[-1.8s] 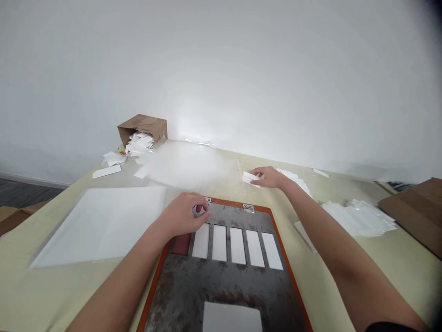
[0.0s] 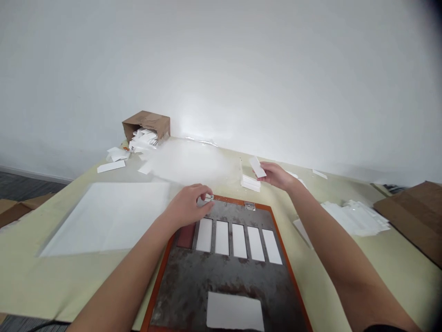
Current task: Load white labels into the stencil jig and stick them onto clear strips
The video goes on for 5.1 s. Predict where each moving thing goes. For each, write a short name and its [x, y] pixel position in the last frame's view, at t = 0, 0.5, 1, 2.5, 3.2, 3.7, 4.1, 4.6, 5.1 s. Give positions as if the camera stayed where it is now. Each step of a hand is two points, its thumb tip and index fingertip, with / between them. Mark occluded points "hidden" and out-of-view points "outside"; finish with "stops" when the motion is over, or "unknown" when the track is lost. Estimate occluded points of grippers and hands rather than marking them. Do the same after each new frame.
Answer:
white rectangular label: [258, 167] [204, 189] [193, 213] [188, 230] stops
left hand: [212, 203]/[211, 199] [212, 205]/[207, 174] [198, 235]/[199, 188] [187, 239]/[189, 217] [188, 240]/[191, 216] [187, 238]/[188, 219] [191, 228]/[198, 196] [175, 195]/[171, 174] [174, 196]/[163, 167]
right hand: [257, 166]/[253, 168] [203, 189]/[198, 187] [195, 204]/[202, 201] [191, 219]/[196, 218] [195, 220]/[196, 217] [195, 221]/[195, 220] [194, 201]/[185, 205] [212, 312]/[207, 275] [224, 324]/[224, 292]

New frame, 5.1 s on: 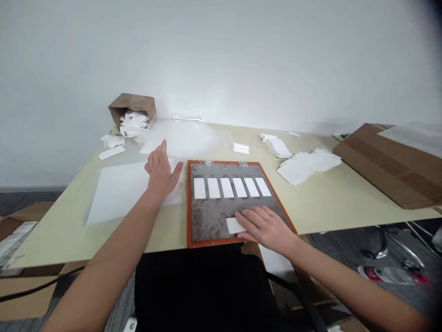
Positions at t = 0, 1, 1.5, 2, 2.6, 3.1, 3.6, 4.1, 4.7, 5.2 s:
hinged metal stencil plate with six slots: [234, 199] [229, 178] [243, 128] [234, 132] [226, 136] stops
left hand: [183, 161]/[166, 140] [186, 174]/[190, 161] [187, 170]/[191, 162] [187, 171]/[191, 166] [185, 174]/[194, 173] [189, 178]/[202, 175] [190, 182]/[199, 172] [188, 184]/[199, 171] [200, 189]/[199, 180] [199, 189]/[197, 185]
right hand: [238, 233]/[235, 217] [257, 184]/[254, 184] [254, 78]/[255, 103] unknown

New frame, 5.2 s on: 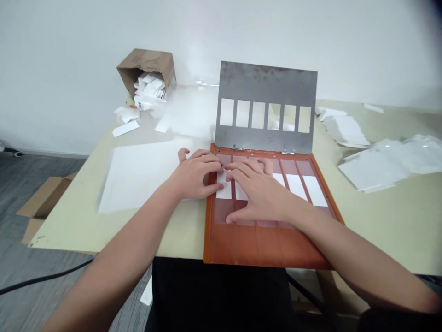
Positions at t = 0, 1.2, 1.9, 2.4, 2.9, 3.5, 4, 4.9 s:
left hand: [222, 185]/[219, 178] [229, 199]/[217, 180] [225, 192]/[217, 180] [227, 193]/[223, 154] [227, 193]/[218, 172] [226, 193]/[221, 172] [223, 194]/[220, 176] [223, 189]/[222, 176]
right hand: [224, 219]/[227, 185] [228, 181]/[232, 186] [227, 180]/[227, 172] [227, 181]/[223, 163] [227, 182]/[224, 162] [227, 181]/[228, 188] [232, 181]/[229, 189] [237, 182]/[226, 184]

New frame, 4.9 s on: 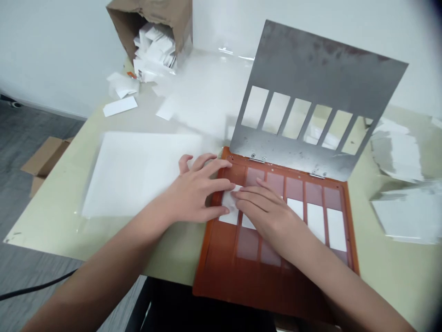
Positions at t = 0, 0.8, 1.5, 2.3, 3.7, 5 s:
white rectangular label: [230, 205] [230, 205] [231, 204] [228, 205] outside hidden
clear plastic strip: [230, 204] [230, 204] [228, 200] [225, 199] outside hidden
clear plastic strip: [249, 226] [249, 226] [249, 226] [249, 226] [249, 226] [253, 206]
left hand: [229, 209]/[230, 191] [229, 208]/[228, 197] [230, 208]/[217, 212] [237, 210]/[230, 191] [238, 192]/[245, 196] [246, 260]/[252, 202]
right hand: [248, 208]/[234, 206] [253, 205]/[234, 205] [256, 217]/[243, 226] [259, 204]/[248, 199] [385, 219]/[375, 212] [260, 224]/[255, 213]

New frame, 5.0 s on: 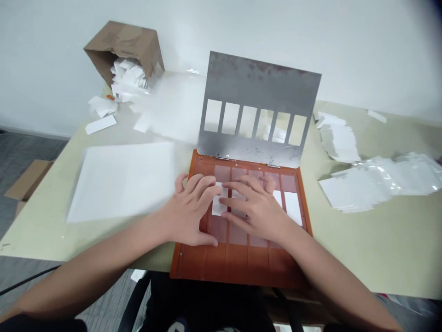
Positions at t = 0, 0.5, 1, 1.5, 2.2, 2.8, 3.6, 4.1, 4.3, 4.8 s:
left hand: [217, 245]/[218, 194] [219, 202]/[213, 181] [221, 215]/[218, 183] [221, 214]/[222, 177] [220, 215]/[221, 179] [215, 209]/[221, 179] stops
right hand: [225, 211]/[223, 204] [220, 229]/[220, 204] [223, 204]/[223, 205] [226, 199]/[224, 198] [226, 196]/[228, 199] stops

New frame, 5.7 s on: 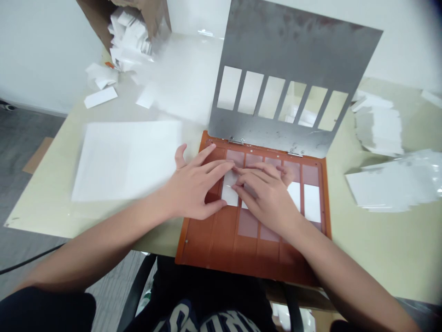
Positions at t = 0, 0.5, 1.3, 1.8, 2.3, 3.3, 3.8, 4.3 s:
left hand: [225, 200]/[233, 166] [224, 195]/[232, 166] [224, 195]/[232, 166] [223, 194]/[234, 164] [235, 221]/[237, 209] stops
right hand: [237, 184]/[239, 190] [237, 184]/[239, 189] [237, 185]/[239, 189] [237, 182]/[239, 187] [241, 179]/[233, 178] [249, 176]/[235, 172] [249, 177]/[235, 172] [253, 178]/[236, 172]

